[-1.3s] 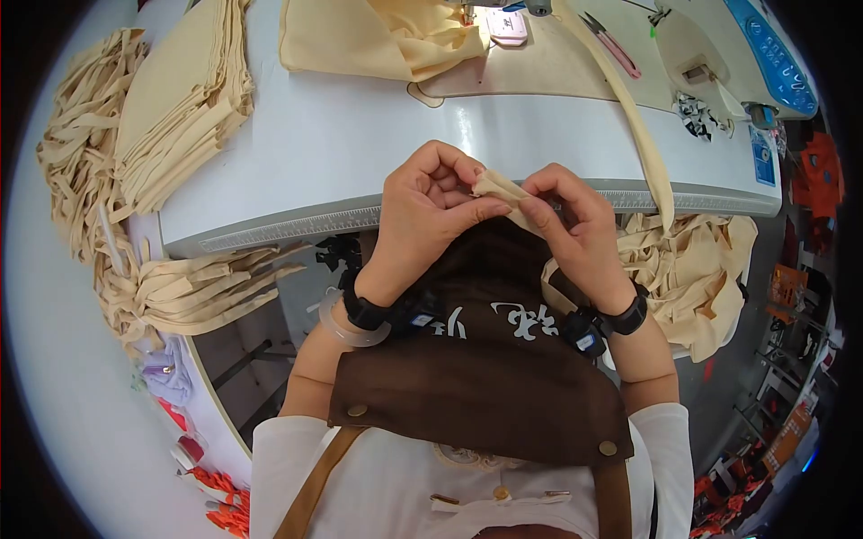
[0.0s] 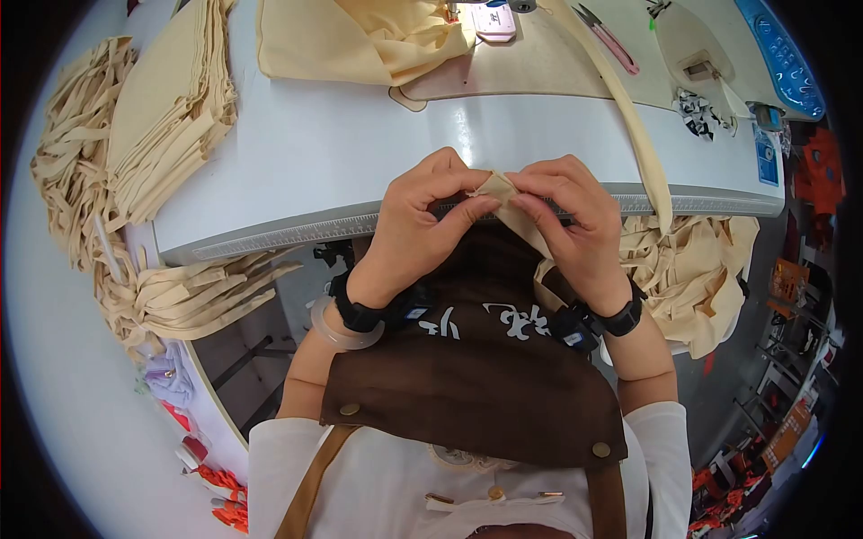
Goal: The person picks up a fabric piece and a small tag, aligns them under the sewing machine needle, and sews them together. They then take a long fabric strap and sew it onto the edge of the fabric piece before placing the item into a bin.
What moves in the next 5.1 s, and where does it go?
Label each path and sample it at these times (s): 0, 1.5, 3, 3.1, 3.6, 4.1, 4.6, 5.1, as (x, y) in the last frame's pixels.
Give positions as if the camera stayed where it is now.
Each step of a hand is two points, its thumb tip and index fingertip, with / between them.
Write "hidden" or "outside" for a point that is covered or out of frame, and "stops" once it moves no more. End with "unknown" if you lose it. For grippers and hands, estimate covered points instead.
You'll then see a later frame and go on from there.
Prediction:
cream fabric bag: (353, 38) (353, 38) (341, 32) (339, 30) (337, 31) (336, 43) (333, 45) (334, 27)
long cream fabric strap: (542, 267) (540, 255) (540, 257) (540, 253) (532, 240) (515, 236) (516, 237) (603, 74)
left hand: (489, 204)/(494, 186) (511, 174)/(503, 148) (438, 114)/(444, 94) (431, 102)/(437, 82) (425, 95)/(444, 75) (424, 97)/(442, 67) (440, 100)/(454, 83) (429, 92)/(447, 66)
right hand: (517, 199)/(516, 180) (536, 170)/(520, 145) (474, 99)/(449, 66) (476, 102)/(456, 74) (485, 90)/(467, 78) (506, 72)/(490, 62) (504, 45)/(504, 43) (470, 42)/(477, 43)

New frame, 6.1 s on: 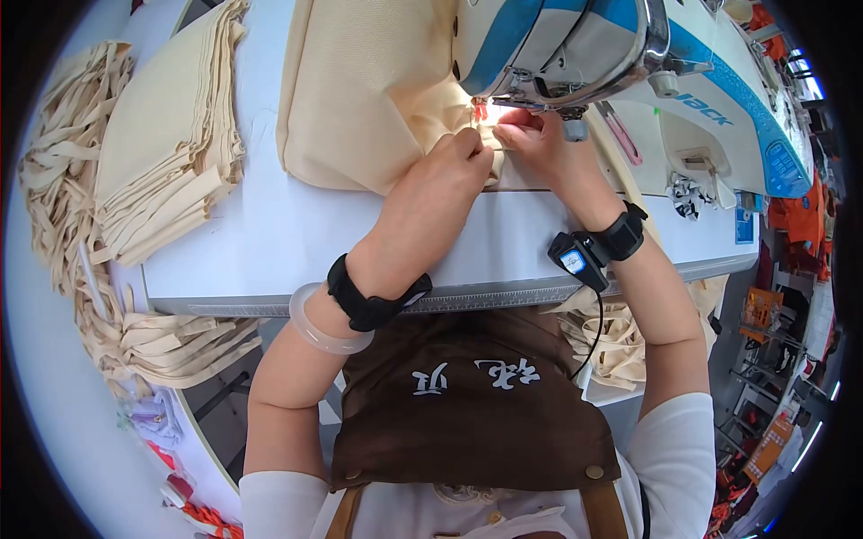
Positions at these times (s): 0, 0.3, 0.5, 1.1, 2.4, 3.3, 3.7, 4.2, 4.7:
long cream fabric strap: (618, 168) (619, 171) (620, 172) (621, 173) (621, 172) (581, 291) (582, 291) (582, 288) (582, 282)
left hand: (471, 180)/(479, 165) (465, 185)/(482, 160) (462, 186)/(489, 150) (458, 179)/(488, 145) (457, 175)/(490, 140) (461, 177)/(486, 140) (465, 176)/(490, 147) (465, 166)/(485, 140) (465, 151)/(477, 141)
right hand: (500, 129)/(509, 128) (492, 126)/(501, 119) (493, 128)/(507, 119) (496, 124)/(524, 127) (495, 125)/(521, 121) (501, 109)/(514, 117) (508, 114)/(512, 112) (506, 120)/(513, 100) (504, 117)/(519, 80)

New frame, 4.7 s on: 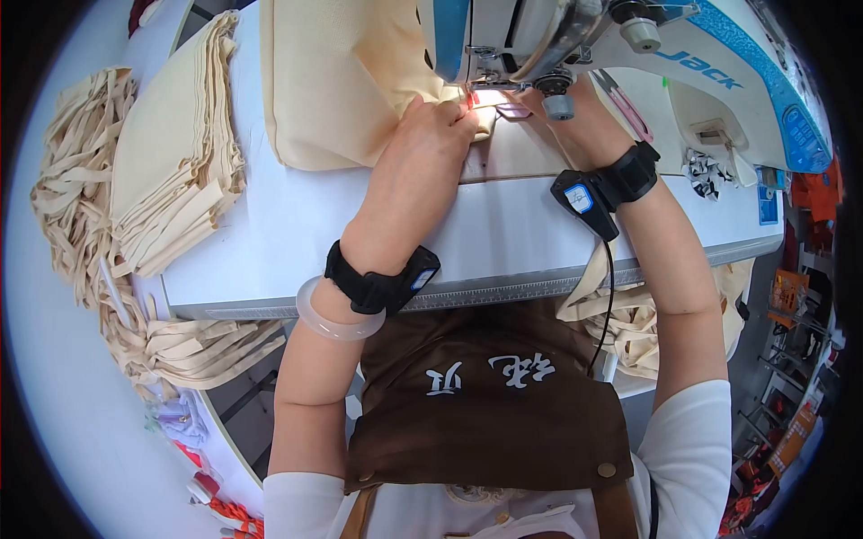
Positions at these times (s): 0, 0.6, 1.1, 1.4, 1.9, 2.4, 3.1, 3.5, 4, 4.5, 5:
cream fabric bag: (348, 81) (346, 71) (343, 78) (350, 85) (344, 47) (340, 42) (339, 31) (322, 29) (309, 129) (354, 163) (394, 194)
long cream fabric strap: (593, 272) (600, 281) (644, 204) (644, 204) (644, 204) (628, 251) (611, 198) (573, 82) (579, 93) (583, 85) (604, 108)
left hand: (456, 141)/(469, 129) (447, 125)/(447, 115) (431, 158)/(431, 152) (447, 199)/(433, 168) (424, 135)/(441, 104) (419, 144)/(449, 107) (424, 138)/(439, 113) (404, 111)/(401, 93) (400, 252)/(403, 244) (418, 219)/(430, 189) (475, 249)/(488, 241)
right hand: (497, 102)/(512, 62) (521, 111)/(533, 81) (504, 163)/(492, 143) (428, 137)/(434, 134) (479, 249)/(476, 244) (605, 283)/(655, 246) (616, 145)/(599, 144) (593, 27)/(586, 22) (603, 33)/(598, 33) (582, 120)/(584, 108) (546, 202)/(524, 155)

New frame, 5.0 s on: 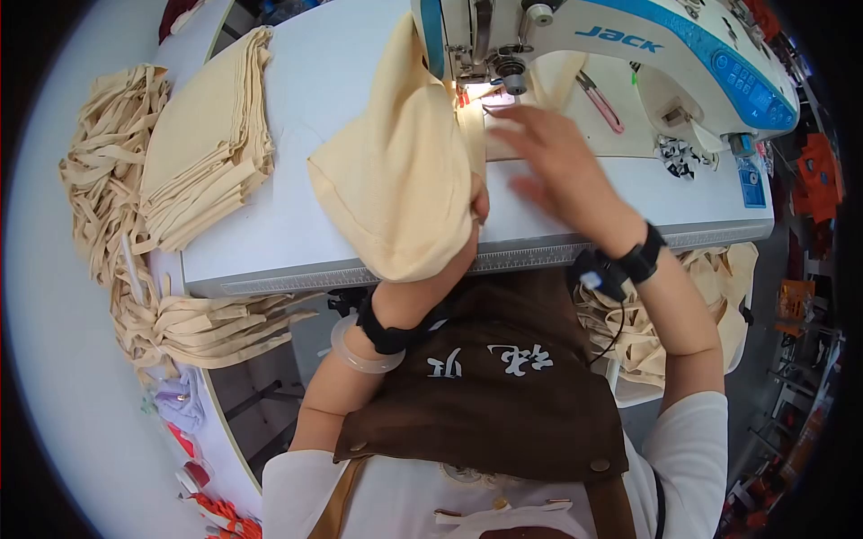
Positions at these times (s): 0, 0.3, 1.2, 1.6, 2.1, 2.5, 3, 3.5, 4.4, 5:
cream fabric bag: (398, 164) (396, 167) (381, 176) (385, 187) (383, 187) (380, 186) (379, 189) (383, 193) (372, 142) (367, 139)
left hand: (464, 213)/(474, 202) (454, 204)/(468, 190) (445, 206)/(458, 177) (466, 215)/(487, 194) (459, 222)/(487, 198) (461, 230)/(485, 207) (454, 230)/(476, 216) (458, 232)/(471, 211) (459, 179)/(469, 162) (426, 201)/(433, 187)
right hand: (524, 175)/(499, 131) (483, 201)/(471, 184) (501, 204)/(487, 191) (511, 209)/(493, 163) (509, 212)/(493, 177) (510, 212)/(498, 183) (505, 212)/(484, 178) (508, 212)/(491, 188) (497, 173)/(489, 156) (494, 163)/(477, 135)

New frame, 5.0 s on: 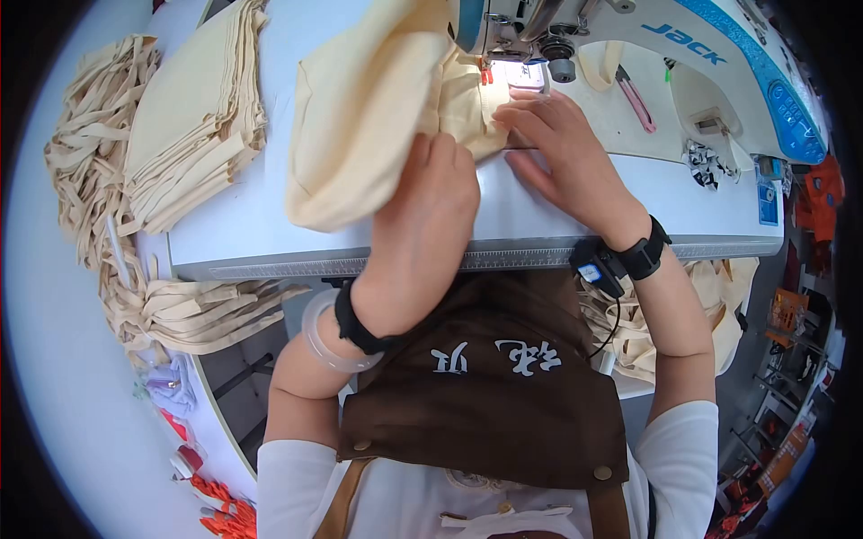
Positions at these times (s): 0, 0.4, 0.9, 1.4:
cream fabric bag: (375, 115) (377, 129) (397, 136) (381, 142)
left hand: (441, 191)/(451, 176) (461, 220)/(468, 182) (450, 223)/(470, 188) (470, 206)/(480, 190)
right hand: (519, 151)/(504, 119) (461, 179)/(461, 164) (529, 222)/(508, 208) (516, 220)/(498, 195)

